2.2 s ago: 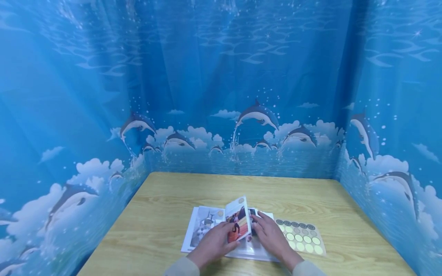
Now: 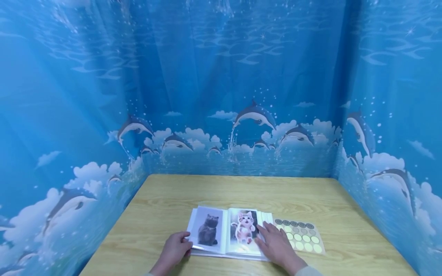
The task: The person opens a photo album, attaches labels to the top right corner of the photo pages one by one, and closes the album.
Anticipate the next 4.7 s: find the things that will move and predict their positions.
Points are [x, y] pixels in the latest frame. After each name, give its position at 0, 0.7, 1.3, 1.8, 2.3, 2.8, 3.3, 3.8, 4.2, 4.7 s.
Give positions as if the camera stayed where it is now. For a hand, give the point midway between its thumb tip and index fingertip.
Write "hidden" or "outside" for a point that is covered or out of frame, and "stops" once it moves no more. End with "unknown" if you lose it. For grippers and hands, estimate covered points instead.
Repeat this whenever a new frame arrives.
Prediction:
sheet of round gold stickers: [300, 237] [300, 237] [300, 237] [300, 237] [300, 237] [300, 237] [300, 237] [300, 237] [296, 235] [290, 220]
left hand: [189, 240] [187, 244] [198, 235] [223, 225] [247, 221] [266, 221] [274, 225] [277, 231] [278, 228] [272, 213]

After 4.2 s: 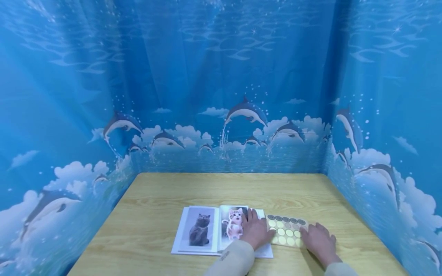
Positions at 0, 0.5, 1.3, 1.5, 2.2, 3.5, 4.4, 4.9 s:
sheet of round gold stickers: [287, 232] [281, 217] [275, 213] [274, 213] [271, 212] [265, 209] stops
left hand: [269, 224] [264, 210] [255, 209] [255, 209] [252, 206] [245, 202] [248, 202] [253, 204]
right hand: [305, 226] [301, 214] [292, 208] [291, 207] [290, 206] [286, 205] stops

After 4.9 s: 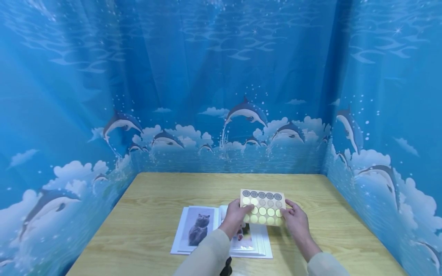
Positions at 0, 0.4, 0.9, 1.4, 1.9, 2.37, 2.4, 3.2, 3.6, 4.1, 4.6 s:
sheet of round gold stickers: [262, 208] [264, 207] [264, 208] [264, 208] [266, 213] [267, 220] [267, 220] [269, 202] [266, 203] [263, 205] [260, 206]
left hand: [252, 204] [253, 204] [254, 206] [255, 206] [255, 208] [257, 212] [257, 212] [249, 198] [255, 198] [257, 201] [256, 203]
right hand: [284, 205] [286, 206] [285, 206] [285, 206] [278, 202] [273, 206] [274, 206] [279, 200] [275, 201] [274, 197] [261, 203]

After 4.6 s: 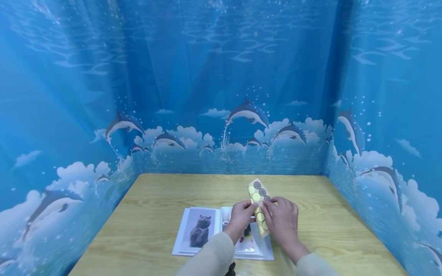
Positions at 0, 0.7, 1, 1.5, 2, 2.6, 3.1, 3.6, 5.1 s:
left hand: [257, 204] [258, 205] [258, 206] [259, 207] [260, 208] [258, 209] [258, 211] [259, 213] [256, 210]

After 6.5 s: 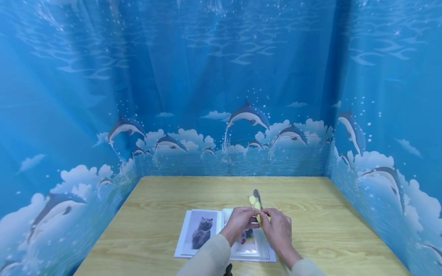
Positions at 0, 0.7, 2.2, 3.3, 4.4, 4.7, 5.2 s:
sheet of round gold stickers: [258, 212] [260, 214] [291, 231] stops
round gold label: [260, 212] [266, 210] [287, 207] [250, 209] [218, 208] [214, 208] [214, 210]
left hand: [259, 211] [257, 211] [268, 222] [212, 229] [201, 240] stops
right hand: [261, 212] [268, 211] [282, 204] [248, 211] [219, 208] [216, 207] [215, 209]

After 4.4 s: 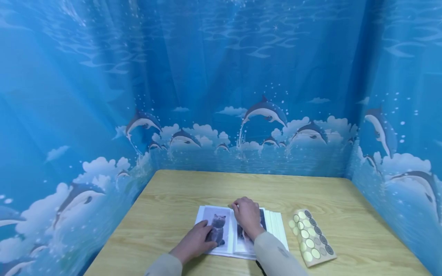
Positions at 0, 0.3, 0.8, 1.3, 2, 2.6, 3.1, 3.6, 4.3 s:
right hand: [232, 205] [229, 205] [228, 206] [226, 212] [221, 220] [220, 223] [221, 219] [218, 219] [223, 222]

